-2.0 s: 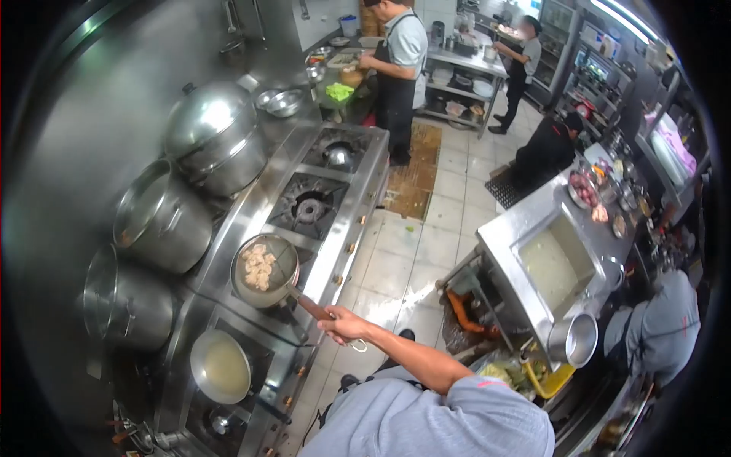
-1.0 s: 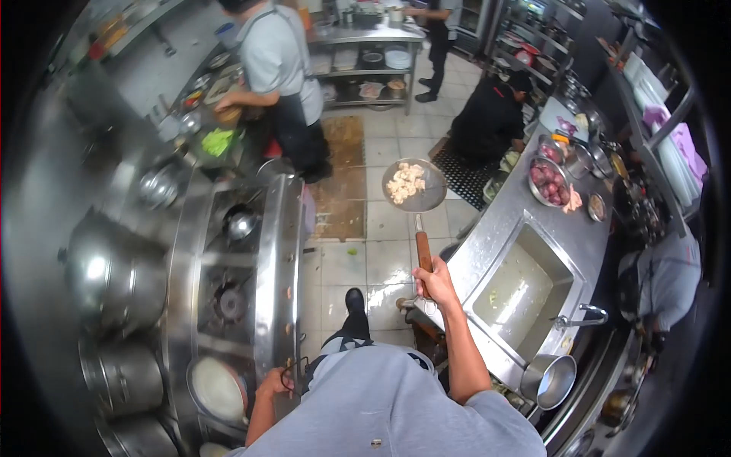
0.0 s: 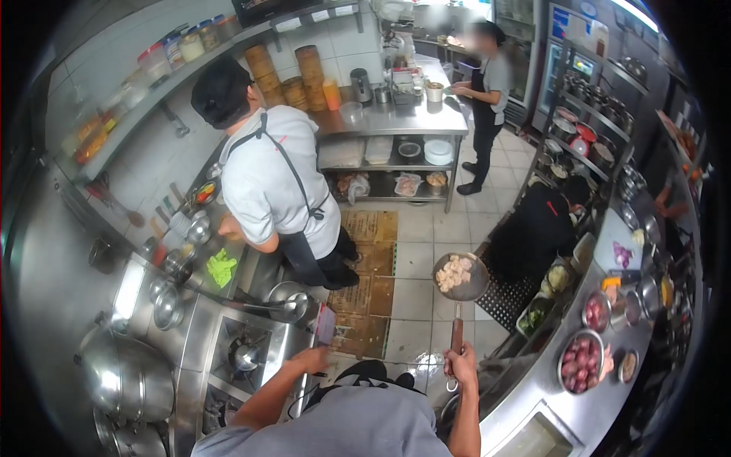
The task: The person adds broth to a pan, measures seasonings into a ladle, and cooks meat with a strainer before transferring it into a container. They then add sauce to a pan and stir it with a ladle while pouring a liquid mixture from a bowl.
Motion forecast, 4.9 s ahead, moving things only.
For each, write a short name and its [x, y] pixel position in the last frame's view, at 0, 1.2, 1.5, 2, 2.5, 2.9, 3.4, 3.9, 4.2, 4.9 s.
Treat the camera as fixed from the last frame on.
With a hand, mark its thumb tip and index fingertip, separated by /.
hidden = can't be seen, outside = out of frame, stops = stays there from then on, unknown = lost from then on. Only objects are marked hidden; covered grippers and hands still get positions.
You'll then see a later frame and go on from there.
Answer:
mesh strainer with wooden handle: [460, 281] [456, 160] [457, 158] [462, 147] [465, 131] [448, 93] [437, 88] [439, 94] [458, 110] [463, 258]
cooked meat pieces: [453, 272] [449, 157] [450, 156] [456, 143] [459, 127] [442, 92] [428, 93] [413, 110] stops
clear round plastic container: [351, 113] [351, 113] [351, 113] [350, 112] [404, 103] [429, 103] [424, 103] [412, 107] stops
left hand: [331, 364]/[328, 353] [399, 197]/[392, 204] [366, 145]/[363, 153] [346, 117]/[340, 127] [395, 104]/[392, 103] [424, 100]/[422, 100] [420, 100]/[416, 100] [408, 109]/[404, 110] [417, 113]/[415, 116] [451, 160]/[452, 162]
right hand: [446, 352]/[454, 347] [469, 208]/[473, 204] [473, 199]/[476, 195] [464, 174]/[469, 171] [460, 156]/[465, 155] [448, 122]/[453, 122] [440, 120]/[446, 118] [441, 122]/[449, 125] [451, 139]/[459, 144] [435, 263]/[437, 269]

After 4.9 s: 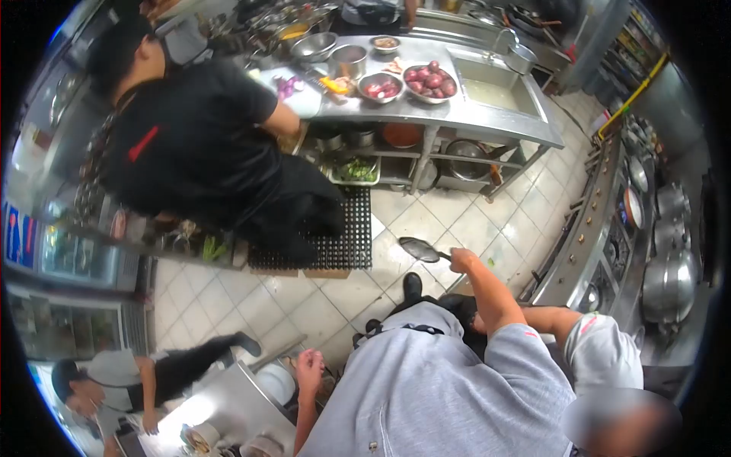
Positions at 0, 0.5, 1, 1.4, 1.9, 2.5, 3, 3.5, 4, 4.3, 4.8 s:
mesh strainer with wooden handle: [420, 249] [546, 204] [587, 101] [587, 103] [652, 183] [644, 189] [654, 197] [647, 201] [646, 193] [656, 202] [643, 186]
left hand: [317, 353]/[313, 350] [369, 274]/[361, 273] [437, 176]/[431, 183] [525, 139]/[523, 139] [579, 137]/[579, 138] [589, 140]/[586, 140] [588, 142]/[584, 142] [575, 142]/[571, 143] [580, 140]/[577, 141] [581, 140]/[579, 141] [575, 128]/[573, 129]
right hand: [456, 265]/[454, 261] [537, 234]/[538, 233] [587, 150]/[592, 136] [581, 139]/[588, 136] [642, 204]/[646, 206] [636, 202]/[635, 203] [648, 213]/[648, 216] [653, 228]/[651, 229] [643, 214]/[640, 215] [649, 220]/[651, 223] [636, 193]/[633, 193]

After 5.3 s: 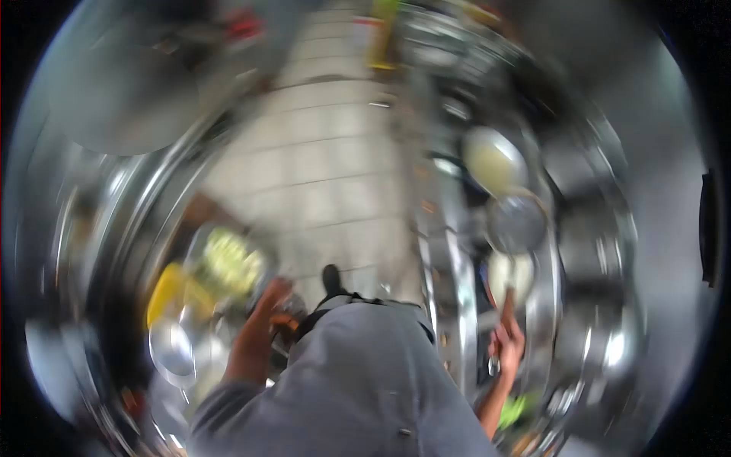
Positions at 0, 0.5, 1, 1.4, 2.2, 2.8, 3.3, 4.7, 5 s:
mesh strainer with wooden handle: [515, 225] [182, 204] [165, 281] [216, 155] outside [489, 17] [496, 33] [501, 54] [501, 54]
long metal ladle: hidden hidden hidden hidden [466, 43] [466, 43] [461, 45] [357, 59] [393, 54]
left hand: [290, 292]/[292, 288] [277, 303]/[276, 303] [297, 315]/[299, 319] [263, 183]/[265, 186] [367, 4]/[362, 3] [445, 7]/[445, 6] [452, 1]/[453, 2] [444, 29]/[450, 31] [428, 20]/[432, 21]
right hand: [499, 324]/[498, 316] [249, 213]/[215, 204] [201, 260]/[179, 257] [267, 148]/[266, 148] [382, 24]/[382, 26] [419, 60]/[421, 63] [445, 55]/[448, 60] [324, 62]/[316, 61] [359, 72]/[352, 73]

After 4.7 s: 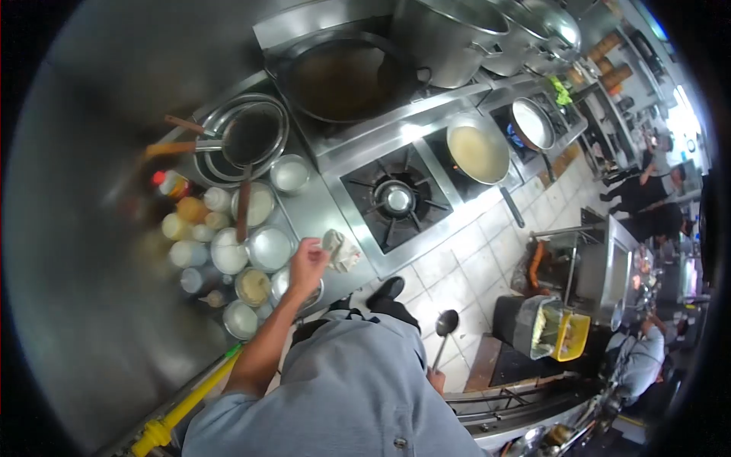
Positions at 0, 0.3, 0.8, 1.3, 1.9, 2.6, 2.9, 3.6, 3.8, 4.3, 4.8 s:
long metal ladle: [443, 337] [433, 305] [432, 307] [367, 383] [292, 409] [237, 417] [232, 424] [219, 414] [219, 413] [218, 410] [216, 404]
small metal spoon: hidden hidden hidden hidden hidden hidden [238, 317] [245, 336] [249, 294] [268, 284] [241, 315]
left hand: [328, 252]/[322, 240] [311, 287]/[300, 278] [392, 332]/[383, 323] [380, 372]/[370, 364] [294, 402]/[302, 405] [256, 413]/[269, 417] [255, 427]/[267, 428] [241, 425]/[254, 427] [241, 423]/[252, 425] [243, 424]/[255, 425] [237, 414]/[250, 415]
right hand: [427, 366]/[428, 374] [444, 326]/[446, 332] [432, 308]/[434, 312] [373, 372]/[374, 381] [298, 325]/[279, 299] [270, 317]/[263, 311] [246, 318]/[244, 314] [250, 324]/[248, 322] [256, 296]/[258, 293] [268, 276]/[269, 279] [252, 305]/[251, 304]

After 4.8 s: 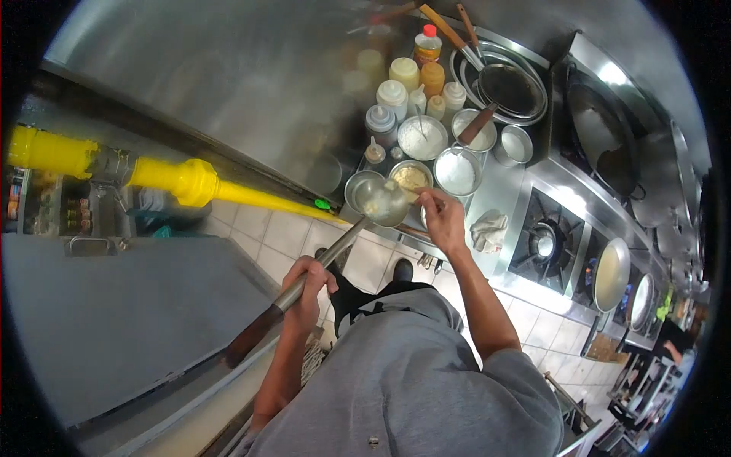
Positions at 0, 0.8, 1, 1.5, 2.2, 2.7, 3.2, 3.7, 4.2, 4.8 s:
long metal ladle: [349, 234] [344, 238] [356, 234] [361, 234] [363, 243] [366, 245] [515, 222] [552, 360] [441, 425] [478, 425]
small metal spoon: [404, 190] [432, 188] [415, 203] [411, 214] [451, 213] [421, 193] [413, 194] [413, 194] hidden hidden
squeeze bottle of dark sauce: [380, 122] [380, 122] [380, 122] [380, 122] [380, 122] [380, 122] [380, 122] [380, 122] [386, 117] [380, 106]
left hand: [317, 264]/[321, 277] [315, 268]/[319, 280] [323, 263]/[326, 274] [328, 266]/[332, 277] [329, 274]/[332, 285] [335, 276]/[337, 287] [480, 323]/[492, 281] [389, 218]/[382, 197] [407, 139]/[370, 109] [407, 107]/[374, 84]
right hand: [428, 193]/[423, 192] [448, 186]/[441, 188] [429, 207]/[425, 202] [427, 228]/[423, 218] [470, 212]/[464, 215] [428, 216]/[427, 202] [497, 269]/[471, 220] [543, 360]/[535, 367] [445, 420]/[438, 423] [474, 421]/[470, 423]

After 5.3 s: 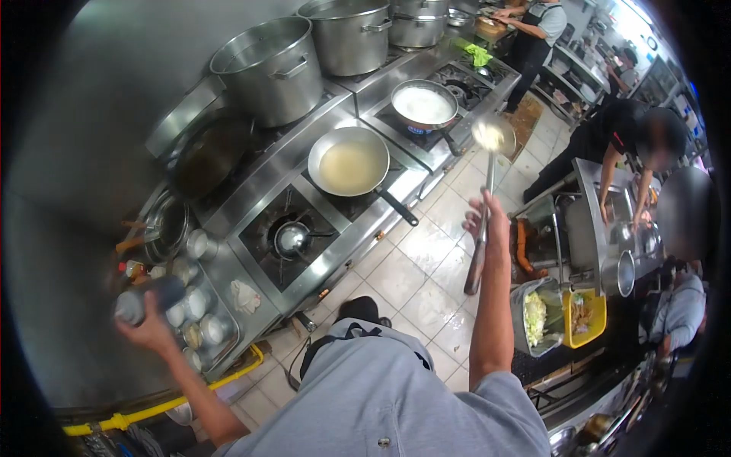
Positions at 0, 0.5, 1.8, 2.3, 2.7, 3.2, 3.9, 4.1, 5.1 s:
long metal ladle: [490, 177] [456, 111] [464, 80] [450, 105] [451, 98] [451, 103] [456, 94] [453, 101] [462, 85]
squeeze bottle of dark sauce: [146, 300] [381, 167] [428, 147] stops
left hand: [145, 294]/[121, 305] [395, 170]/[367, 146] [444, 140]/[420, 138] stops
right hand: [482, 197]/[480, 202] [472, 144]/[471, 135] [495, 100]/[485, 93] [483, 123]/[472, 120] [487, 119]/[476, 111] [482, 118]/[473, 118] [485, 113]/[476, 104] [483, 119]/[475, 117] [494, 106]/[484, 101]

